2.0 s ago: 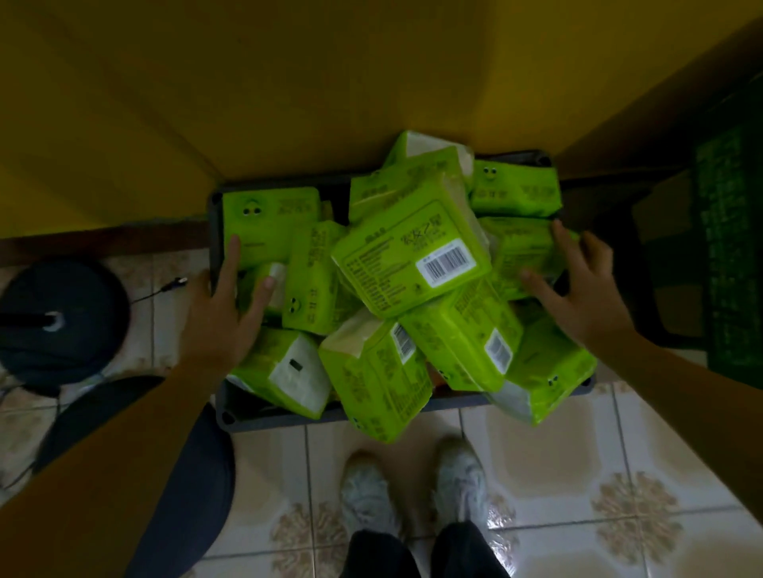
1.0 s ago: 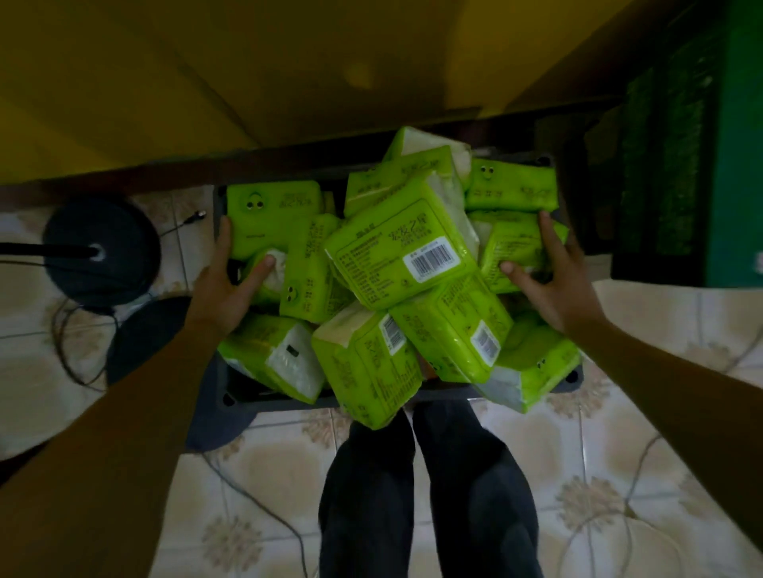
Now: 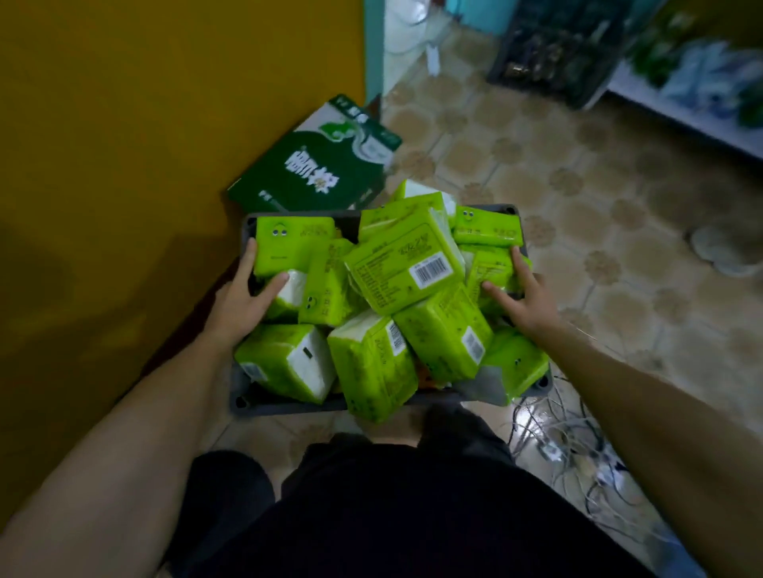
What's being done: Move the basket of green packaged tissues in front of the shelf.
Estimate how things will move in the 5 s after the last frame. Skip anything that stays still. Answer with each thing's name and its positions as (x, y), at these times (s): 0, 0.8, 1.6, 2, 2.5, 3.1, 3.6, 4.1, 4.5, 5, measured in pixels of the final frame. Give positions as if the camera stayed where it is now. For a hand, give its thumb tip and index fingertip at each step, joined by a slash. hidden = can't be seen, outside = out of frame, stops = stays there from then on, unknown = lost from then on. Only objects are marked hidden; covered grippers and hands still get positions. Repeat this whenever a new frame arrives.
dark gray plastic basket: (387, 310) (749, 261) outside outside outside outside outside outside outside outside
green tissue pack: (404, 261) outside outside outside outside outside outside outside outside outside
green tissue pack: (396, 214) outside outside outside outside outside outside outside outside outside
green tissue pack: (444, 334) outside outside outside outside outside outside outside outside outside
green tissue pack: (372, 365) (748, 262) outside outside outside outside outside outside outside outside
green tissue pack: (328, 282) outside outside outside outside outside outside outside outside outside
left hand: (285, 271)/(249, 233) outside outside outside outside outside outside outside outside outside
right hand: (484, 282)/(514, 243) outside outside outside outside outside outside outside outside outside

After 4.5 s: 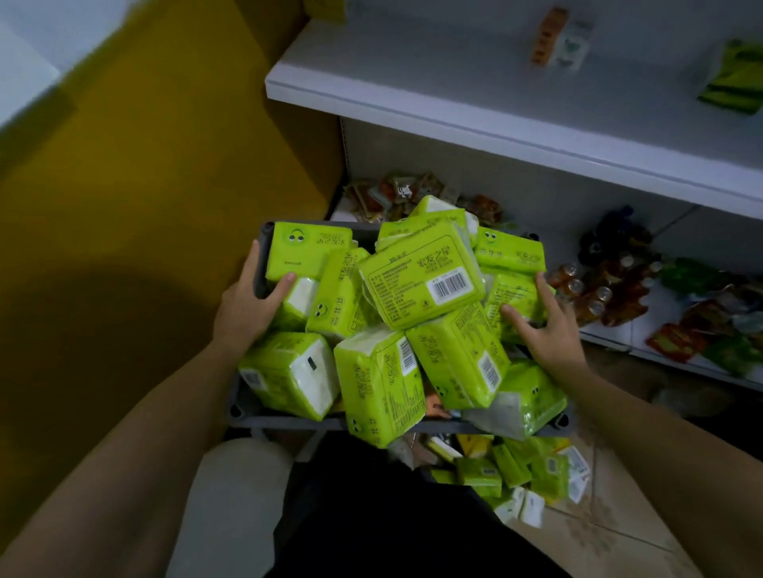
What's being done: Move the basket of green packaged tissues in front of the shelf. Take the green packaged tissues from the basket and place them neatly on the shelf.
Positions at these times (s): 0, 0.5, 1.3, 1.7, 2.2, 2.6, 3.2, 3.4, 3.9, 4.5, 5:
dark gray plastic basket: (401, 328) (377, 315) (360, 322) stops
green tissue pack: (422, 275) (382, 263) (362, 283) (361, 285) (364, 286) (358, 279) (354, 274) (354, 259) (350, 170) outside outside
green tissue pack: (412, 226) (381, 231) (364, 260) (367, 261) (370, 267) stops
green tissue pack: (458, 356) (392, 307) (365, 314) stops
green tissue pack: (380, 385) (342, 317) (330, 318) (329, 314) (334, 317) stops
green tissue pack: (340, 293) (327, 256) (325, 276) stops
left hand: (291, 272)/(251, 238) (304, 248)/(285, 224) (308, 268)/(298, 251) (314, 263)/(300, 246) (317, 260)/(304, 249) (343, 268)/(338, 265) (345, 256)/(330, 252) (342, 236)/(330, 228) (319, 144)/(324, 133) outside outside
right hand: (504, 308)/(537, 270) (427, 279)/(458, 264) (389, 297)/(414, 287) (389, 296)/(413, 288) (393, 294)/(418, 286) (360, 273)/(375, 267) (352, 262)/(383, 259) (351, 247)/(384, 239) (349, 171)/(363, 140) outside outside

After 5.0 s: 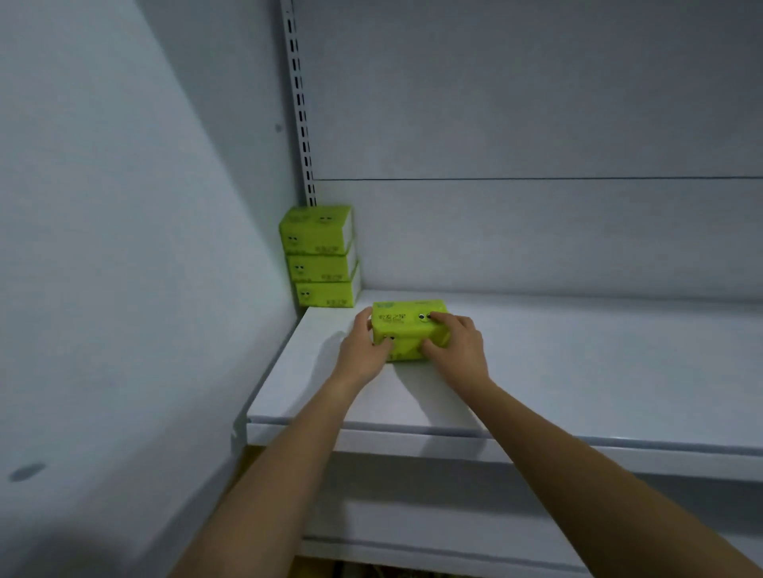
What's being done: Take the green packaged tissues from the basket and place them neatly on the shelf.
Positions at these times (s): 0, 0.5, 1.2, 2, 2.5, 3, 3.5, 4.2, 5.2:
green tissue pack: (409, 329) (392, 293) (385, 292) stops
green tissue pack: outside outside outside outside outside outside outside outside (396, 259)
left hand: (389, 340)/(371, 309) (376, 329)/(373, 319) (375, 315)/(369, 299) outside/(374, 558) outside outside outside outside (380, 301)/(368, 260)
right hand: (425, 340)/(429, 312) (408, 310)/(417, 291) (399, 319)/(405, 296) outside outside outside outside outside (403, 272)/(418, 248)

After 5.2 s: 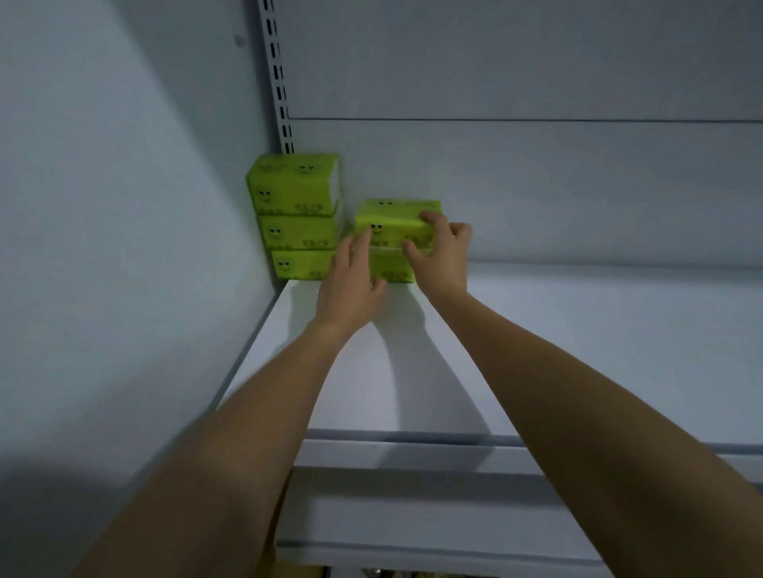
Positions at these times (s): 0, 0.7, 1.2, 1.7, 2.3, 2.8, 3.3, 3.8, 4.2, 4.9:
green tissue pack: (398, 224) (377, 228) stops
green tissue pack: outside outside outside outside outside outside outside outside outside (411, 466)
left hand: (378, 278)/(363, 226) (373, 278)/(358, 243) (372, 282)/(359, 250) (352, 417)/(331, 365) outside outside outside outside outside (355, 452)/(340, 399)
right hand: (407, 240)/(426, 210) (387, 277)/(401, 233) (384, 274)/(400, 232) (411, 457)/(408, 380) outside outside outside outside outside (429, 535)/(447, 408)

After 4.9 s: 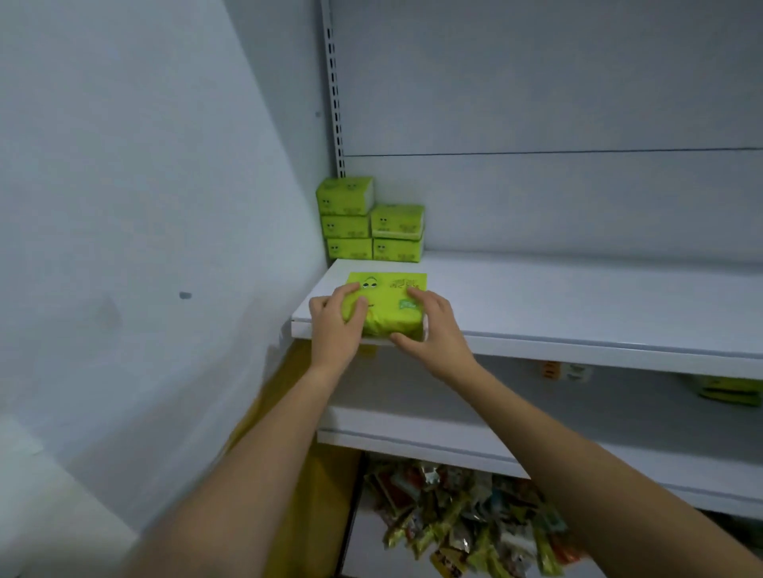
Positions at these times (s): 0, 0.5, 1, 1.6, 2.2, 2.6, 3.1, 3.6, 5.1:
green tissue pack: (385, 304) (423, 204) (397, 192) stops
green tissue pack: outside outside outside outside outside outside outside outside (443, 279)
left hand: (362, 298)/(358, 280) (395, 232)/(397, 201) (389, 235)/(392, 202) (393, 235)/(387, 209) (357, 353)/(347, 325) (366, 550)/(344, 526) outside outside (429, 286)/(423, 263)
right hand: (392, 337)/(408, 289) (433, 219)/(448, 197) (421, 204)/(426, 186) (416, 230)/(424, 200) (371, 334)/(366, 300) (386, 533)/(381, 500) outside outside (447, 298)/(465, 266)

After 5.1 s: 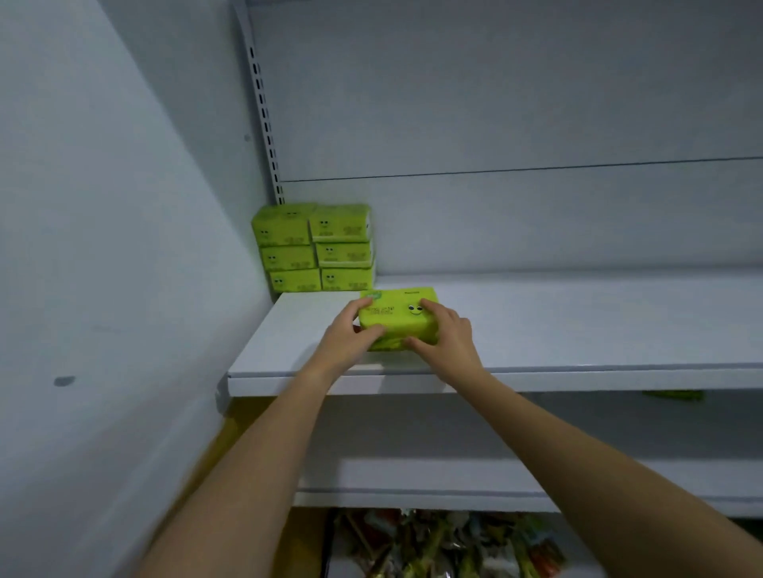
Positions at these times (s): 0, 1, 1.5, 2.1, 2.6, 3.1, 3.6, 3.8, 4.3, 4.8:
green tissue pack: (398, 318) (400, 268) stops
green tissue pack: outside outside outside outside outside outside outside outside outside (362, 486)
left hand: (383, 326)/(375, 299) (396, 287)/(387, 275) (389, 301)/(382, 283) (337, 351)/(329, 324) outside outside outside outside outside (309, 479)/(303, 449)
right hand: (404, 338)/(420, 299) (404, 291)/(412, 268) (406, 309)/(407, 285) (362, 379)/(357, 343) outside outside outside outside outside (383, 505)/(380, 449)

